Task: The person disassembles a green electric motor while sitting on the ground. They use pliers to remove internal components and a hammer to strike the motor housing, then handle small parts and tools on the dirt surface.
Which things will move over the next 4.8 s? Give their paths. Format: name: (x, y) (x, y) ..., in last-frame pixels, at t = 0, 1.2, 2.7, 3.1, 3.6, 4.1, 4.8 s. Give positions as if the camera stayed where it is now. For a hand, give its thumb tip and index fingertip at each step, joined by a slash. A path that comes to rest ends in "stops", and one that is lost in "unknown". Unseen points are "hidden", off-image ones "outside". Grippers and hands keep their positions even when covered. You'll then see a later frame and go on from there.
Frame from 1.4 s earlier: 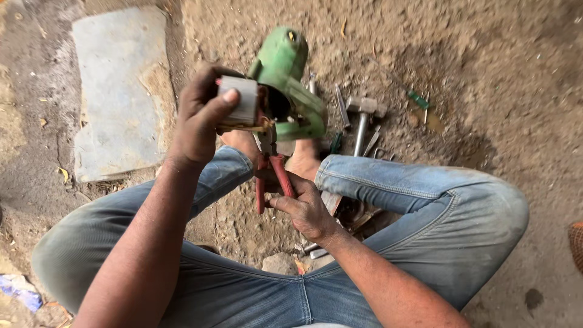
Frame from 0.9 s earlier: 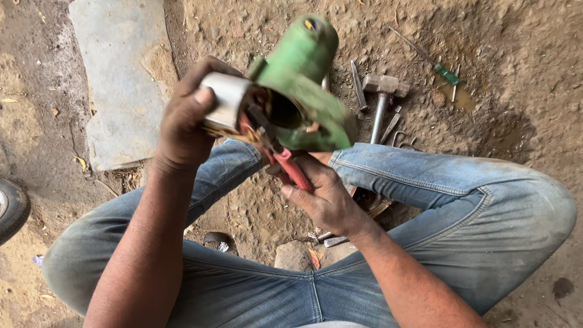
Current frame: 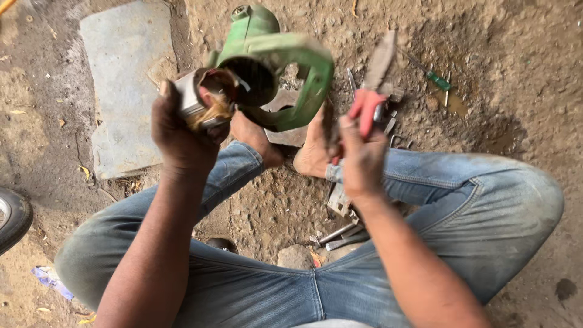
green motor housing: (264, 66) (290, 107) (298, 102) (305, 92) (312, 93) (328, 71) (291, 95)
metal stator with copper windings: (206, 98) (251, 108) (244, 121) (248, 118) (262, 114) (267, 103) (248, 110)
red-handled pliers: (370, 96) (279, 154) (280, 157) (291, 150) (296, 153) (307, 142) (279, 154)
left hand: (165, 84)/(203, 73) (259, 122)/(256, 89) (213, 87)/(244, 109) (226, 86)/(252, 104) (284, 128)/(256, 87) (276, 102)/(273, 89) (252, 114)/(241, 81)
right hand: (341, 117)/(335, 131) (289, 198)/(265, 164) (287, 197)/(270, 177) (282, 178)/(282, 176) (287, 178)/(285, 182) (310, 165)/(295, 163) (288, 192)/(260, 171)

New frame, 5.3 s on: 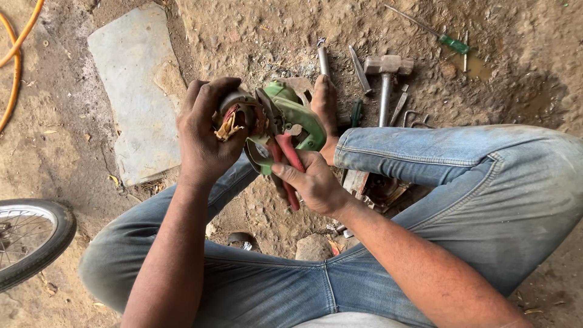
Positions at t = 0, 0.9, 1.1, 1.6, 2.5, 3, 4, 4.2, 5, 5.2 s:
green motor housing: (290, 117) (279, 97) (286, 86) (297, 79) (321, 78) (274, 108) (301, 118) (314, 97) (201, 134) (201, 134)
metal stator with copper windings: (240, 115) (243, 111) (242, 115) (253, 113) (267, 99) (238, 101) (270, 114) (280, 105) (256, 104) (252, 104)
red-handled pliers: (282, 146) (282, 136) (285, 143) (293, 127) (296, 138) (280, 145) (280, 152) (288, 147) (273, 147) (315, 113)
left hand: (246, 117)/(234, 80) (248, 112)/(241, 80) (243, 123)/(243, 83) (250, 120)/(240, 91) (256, 100)/(265, 88) (238, 102)/(239, 80) (258, 104)/(276, 90) (271, 100)/(273, 84) (246, 101)/(263, 84) (227, 88)/(261, 93)
right hand: (275, 167)/(269, 171) (277, 163)/(272, 144) (273, 173)/(269, 172) (284, 145)/(299, 132) (299, 178)/(287, 175) (285, 182)/(263, 151) (299, 182)/(272, 179) (306, 177)/(280, 173) (279, 188)/(267, 168) (299, 152)/(295, 136)

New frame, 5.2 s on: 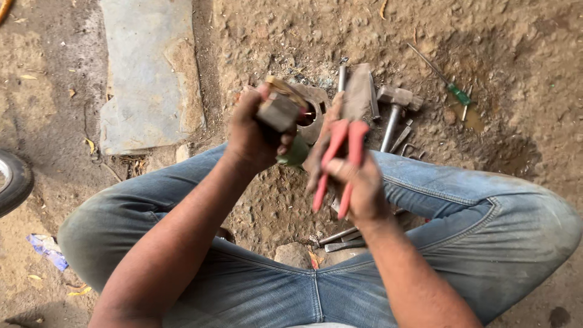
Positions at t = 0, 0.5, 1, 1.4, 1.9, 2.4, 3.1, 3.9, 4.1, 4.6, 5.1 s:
green motor housing: (294, 152) (294, 152) (294, 152) (294, 152) (294, 152) (294, 152) (294, 152) (294, 152) (277, 137) (280, 123) (297, 117)
metal stator with copper windings: (281, 108) (275, 99) (309, 127) (332, 132) (329, 136) (331, 135) (333, 138) (352, 130) (378, 127) hidden hidden
red-handled pliers: (349, 132) (360, 130) (353, 89) stops
left hand: (262, 87)/(291, 99) (242, 75)/(274, 76) (316, 119)/(315, 109) (309, 116)/(307, 117) (288, 91)/(297, 93) (325, 134)/(314, 113) (218, 48)/(222, 42) (254, 85)/(245, 86) (277, 148)/(269, 135) (279, 106)/(280, 101) (283, 100)/(282, 100)
right hand: (328, 165)/(325, 149) (353, 133)/(351, 125) (327, 135)/(311, 120) (339, 128)/(337, 120) (338, 133)/(331, 124) (339, 134)/(336, 123) (339, 139)/(335, 124) (352, 130)/(367, 121) (375, 125)/(394, 123) (341, 125)/(340, 125) (345, 122)/(339, 116)

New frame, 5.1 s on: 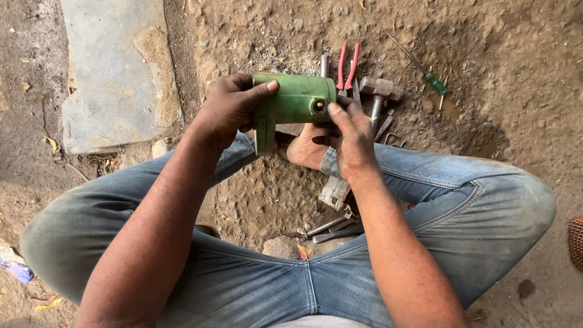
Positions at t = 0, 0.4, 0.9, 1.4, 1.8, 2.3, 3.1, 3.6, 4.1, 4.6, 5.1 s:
green motor housing: (291, 99) (302, 106) (308, 106) (320, 104) (337, 99) (327, 93) (296, 94) (294, 92) (295, 108) (302, 111) (290, 113)
carbon brush with spring: (319, 106) (325, 105) (333, 104) (342, 102) (341, 105) (345, 99) (331, 105) (329, 95) (325, 109) (323, 108) (317, 109)
left hand: (272, 85)/(269, 86) (284, 92)/(281, 91) (297, 116)/(296, 96) (287, 131)/(301, 89) (284, 132)/(295, 85) (299, 123)/(307, 94) (305, 125)/(310, 109) (296, 115)/(301, 108) (294, 118)/(300, 106) (285, 107)/(289, 98) (288, 106)/(293, 103)
right hand: (335, 108)/(328, 102) (329, 114)/(328, 102) (335, 115)/(334, 101) (351, 116)/(347, 90) (346, 122)/(352, 92) (349, 112)/(364, 84) (331, 110)/(340, 106) (342, 106)/(349, 97) (328, 114)/(333, 110) (343, 106)/(339, 96) (317, 116)/(320, 106)

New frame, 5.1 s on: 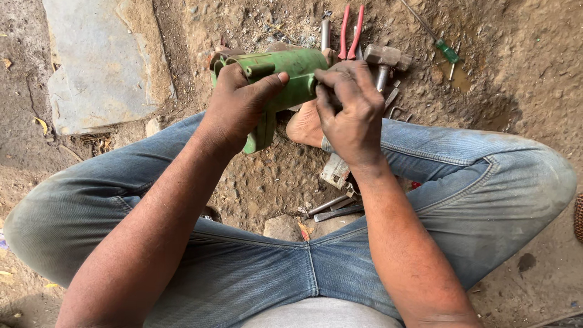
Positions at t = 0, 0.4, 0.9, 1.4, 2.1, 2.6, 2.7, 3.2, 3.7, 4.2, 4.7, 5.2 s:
green motor housing: (281, 78) (279, 80) (280, 70) (281, 71) (282, 75) (284, 85) (294, 91) (288, 96) (298, 101) (292, 93) (323, 110) (339, 130)
carbon brush with spring: (316, 80) (321, 92) (344, 68) (347, 68) (444, 48) outside outside outside (566, 209) outside hidden hidden
left hand: (283, 75)/(289, 72) (283, 79)/(287, 74) (272, 62)/(278, 57) (278, 69)/(281, 62) (273, 65)/(273, 60) (278, 79)/(281, 71) (290, 81)/(287, 68) (285, 97)/(283, 82) (295, 105)/(302, 89) (276, 92)/(283, 83) (285, 107)/(313, 66) (302, 114)/(333, 91)
right hand: (317, 87)/(319, 76) (325, 92)/(329, 88) (360, 73)/(353, 66) (368, 64)/(353, 64) (481, 69)/(471, 64) outside outside outside (570, 229)/(581, 216) outside (523, 182)/(532, 174) (371, 176)/(404, 108)

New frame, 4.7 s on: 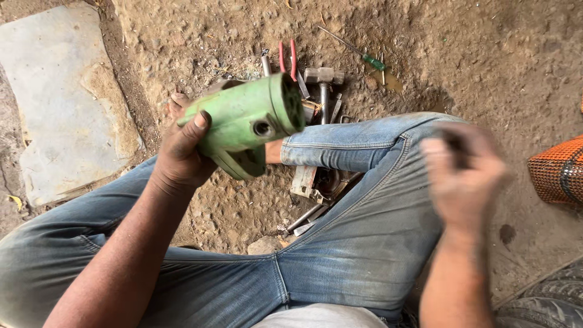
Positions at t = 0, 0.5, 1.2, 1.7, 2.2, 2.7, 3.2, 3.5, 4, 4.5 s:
green motor housing: (244, 118) (263, 133) (247, 158) (268, 154) (259, 143) (258, 140) (272, 133) (275, 132) (251, 110) (257, 115)
carbon brush with spring: hidden hidden hidden (302, 149) (322, 127) (400, 108) hidden hidden hidden hidden
left hand: (201, 118)/(232, 87) (223, 123)/(258, 105) (240, 118)/(259, 117) (236, 111)/(243, 112) (238, 128)/(225, 105) (230, 121)/(222, 104) (228, 95)/(232, 106) (228, 95)/(233, 104) (211, 95)/(213, 88) (219, 98)/(221, 84)
right hand: (432, 146)/(436, 137) (292, 162)/(313, 104) (278, 170)/(270, 145) (304, 155)/(311, 147) (327, 140)/(328, 123) (406, 117)/(410, 111) (502, 141)/(505, 130) (282, 168)/(303, 101) (273, 142)/(305, 80) (288, 130)/(307, 82)

